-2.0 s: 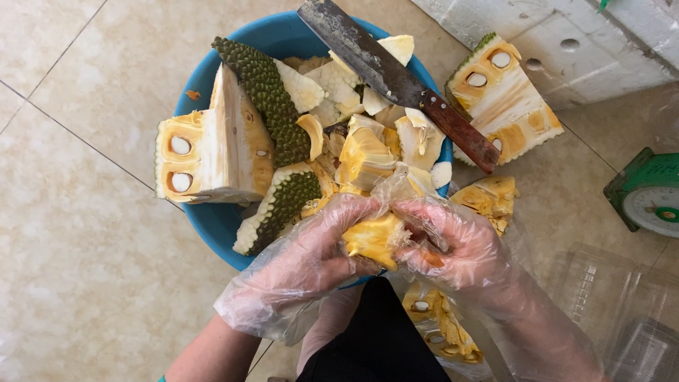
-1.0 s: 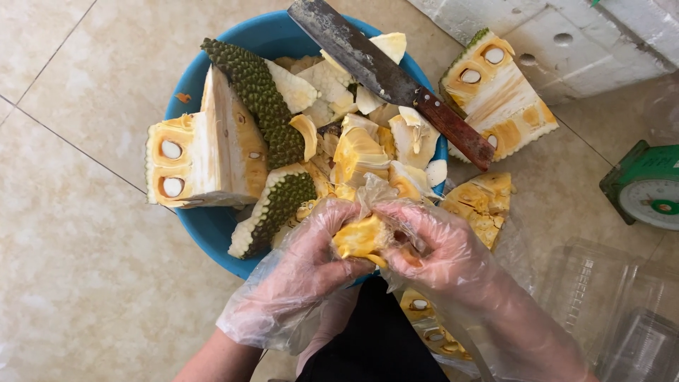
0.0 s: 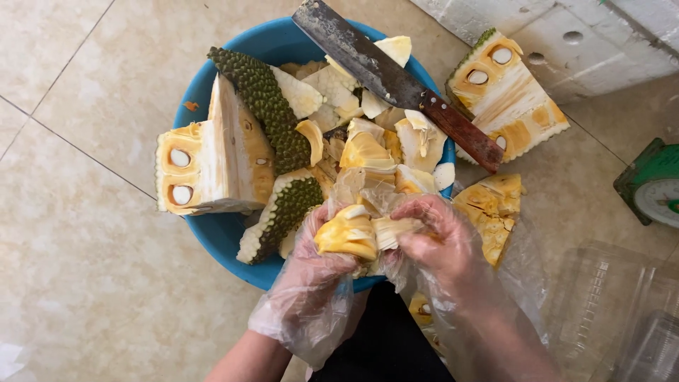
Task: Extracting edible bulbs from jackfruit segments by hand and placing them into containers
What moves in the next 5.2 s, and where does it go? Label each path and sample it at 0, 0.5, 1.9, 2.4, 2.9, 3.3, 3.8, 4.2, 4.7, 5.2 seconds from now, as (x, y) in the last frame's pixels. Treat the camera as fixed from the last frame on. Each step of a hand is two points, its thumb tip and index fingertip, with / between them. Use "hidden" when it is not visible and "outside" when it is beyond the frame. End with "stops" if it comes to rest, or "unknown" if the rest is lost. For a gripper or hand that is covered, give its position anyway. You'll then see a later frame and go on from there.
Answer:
yellow jackfruit bulb: (346, 233) (336, 229) (352, 234) (358, 233) (360, 237) (351, 230) (351, 227) (370, 248) (368, 250) (350, 220)
left hand: (353, 263)/(347, 214) (329, 257)/(346, 196) (368, 270)/(361, 202) (373, 264)/(364, 204) (371, 261)/(361, 202) (370, 265)/(363, 210) (349, 231)/(364, 203) (374, 272)/(375, 216) (370, 275)/(377, 218) (329, 229)/(357, 174)
right hand: (401, 236)/(394, 225) (388, 231)/(387, 216) (389, 256)/(388, 246) (389, 251)/(396, 242) (398, 246)/(393, 228) (391, 253)/(403, 244) (409, 198)/(413, 190) (403, 230)/(400, 233) (411, 229)/(395, 214) (426, 204)/(441, 208)

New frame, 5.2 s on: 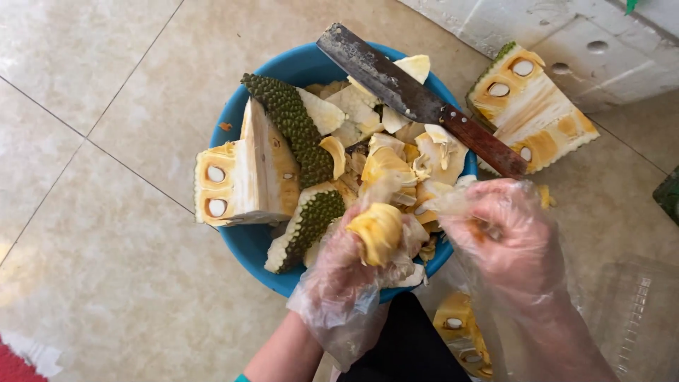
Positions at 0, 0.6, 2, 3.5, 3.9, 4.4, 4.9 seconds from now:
yellow jackfruit bulb: (376, 232) (395, 269) (352, 222) (356, 222) (360, 223) (355, 221) (310, 222)
left hand: (355, 241)/(381, 188) (398, 275)/(405, 246) (357, 214)/(389, 218) (351, 209)/(401, 200) (364, 210)/(408, 197) (358, 208)/(398, 197) (298, 209)/(340, 205)
right hand: (450, 217)/(465, 221) (417, 254)/(405, 240) (408, 244)/(405, 227) (434, 237)/(427, 230) (410, 238)/(411, 224) (437, 238)/(439, 226) (505, 254)/(492, 242)

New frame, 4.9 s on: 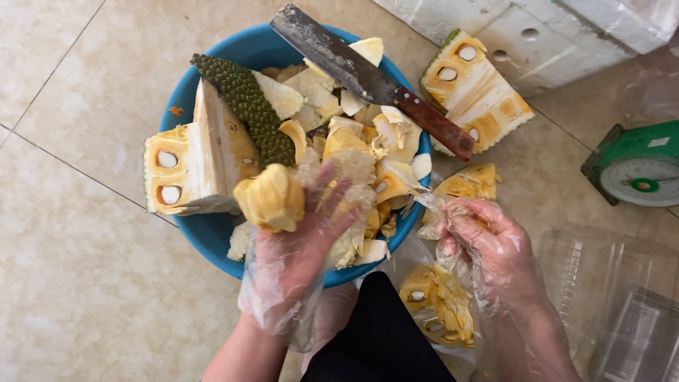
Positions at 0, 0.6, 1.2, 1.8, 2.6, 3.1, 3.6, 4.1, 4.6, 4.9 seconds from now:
yellow jackfruit bulb: (271, 198) (230, 207) (244, 207) (270, 208) (519, 270) (665, 359) outside (671, 368) (562, 298) (562, 298)
left hand: (257, 186)/(300, 180) (239, 199)/(264, 195) (245, 195)/(275, 174) (270, 202)/(298, 196) (518, 247)/(540, 242) (612, 269)/(594, 212) outside outside (619, 221)/(602, 164) (515, 140)/(574, 126)
right hand: (457, 220)/(445, 211) (371, 226)/(408, 192) (425, 277)/(452, 198) (446, 294)/(499, 215) outside outside outside (669, 366)/outside (664, 338)/outside (579, 287)/(608, 236)

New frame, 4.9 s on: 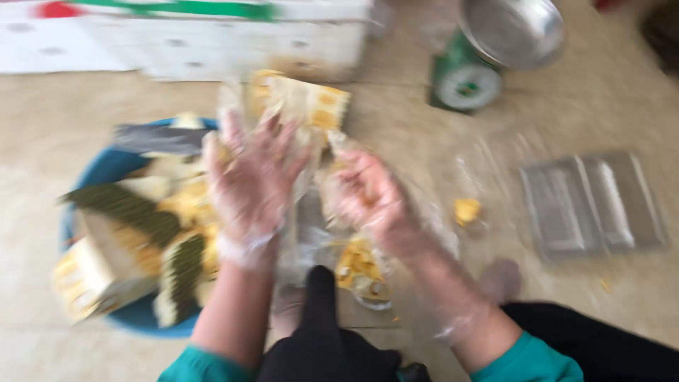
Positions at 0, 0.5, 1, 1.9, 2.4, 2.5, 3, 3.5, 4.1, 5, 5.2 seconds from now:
yellow jackfruit bulb with pale fibers: (191, 199) (191, 199) (191, 199) (200, 177) (199, 214) (210, 210) (209, 212) (210, 215) (207, 209) (183, 225) (171, 227)
left hand: (212, 140)/(231, 115) (80, 204)/(114, 168) (42, 222)/(59, 217) (122, 234)/(96, 216) (141, 214)/(172, 200) (155, 213)/(182, 205) (196, 231)/(191, 209) (142, 214)/(187, 215) (145, 201)/(174, 196) (134, 227)/(168, 211) (119, 233)/(153, 213)
right hand: (341, 200)/(344, 157) (164, 280)/(128, 272) (301, 205)/(279, 165) (177, 206)/(154, 152) (183, 206)/(153, 135) (187, 219)/(161, 161) (188, 236)/(175, 189) (215, 191)/(215, 199) (207, 219)/(198, 190) (236, 204)/(226, 189) (211, 192)/(195, 176)

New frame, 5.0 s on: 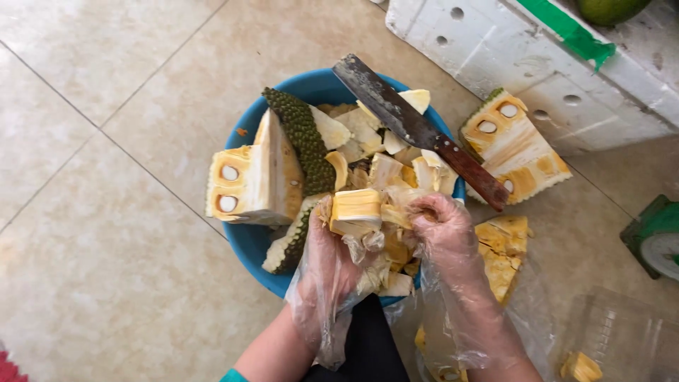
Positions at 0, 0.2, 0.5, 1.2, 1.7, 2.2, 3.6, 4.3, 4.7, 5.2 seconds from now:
yellow jackfruit bulb with pale fibers: (356, 211) (344, 204) (372, 199) (396, 203) (401, 206) (385, 205) (400, 218) (404, 211) (403, 203) (410, 221)
left hand: (336, 195)/(365, 195) (320, 191)/(350, 187) (344, 198)/(363, 191) (396, 238)/(371, 187) (400, 236)/(375, 187) (356, 195)/(377, 181) (386, 257)/(378, 193) (401, 243)/(398, 190) (393, 239)/(387, 188) (395, 256)/(386, 200)
right hand: (407, 222)/(409, 202) (420, 211)/(419, 185) (395, 206)/(403, 175) (411, 228)/(420, 210) (418, 236)/(423, 217) (417, 208)/(429, 203) (417, 208)/(412, 189) (429, 216)/(421, 193) (455, 205)/(458, 169) (420, 216)/(416, 190)

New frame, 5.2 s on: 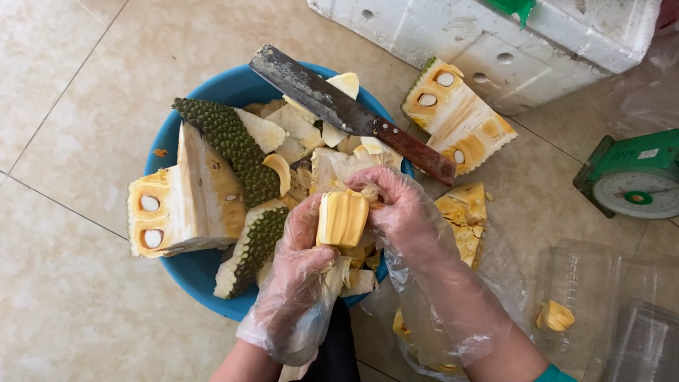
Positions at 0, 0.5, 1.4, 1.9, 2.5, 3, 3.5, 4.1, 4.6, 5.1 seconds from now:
yellow jackfruit bulb with pale fibers: (343, 218) (338, 214) (295, 222) (282, 208) (321, 238) (317, 243) (320, 237) (311, 208) (292, 203) (303, 206)
left hand: (336, 256)/(322, 197) (324, 244)/(334, 195) (253, 223)/(310, 197) (282, 213)/(287, 178) (304, 208)/(305, 198) (320, 214)/(300, 200) (310, 222)/(294, 198) (329, 241)/(292, 176) (303, 228)/(287, 178) (285, 191)/(293, 191)
right hand: (356, 208)/(347, 182) (364, 211)/(354, 195) (336, 226)/(327, 199) (364, 220)/(359, 214) (339, 251)/(335, 234) (325, 248)/(330, 237) (333, 243)/(332, 237) (354, 220)/(351, 205) (363, 225)/(355, 186) (334, 219)/(333, 198)

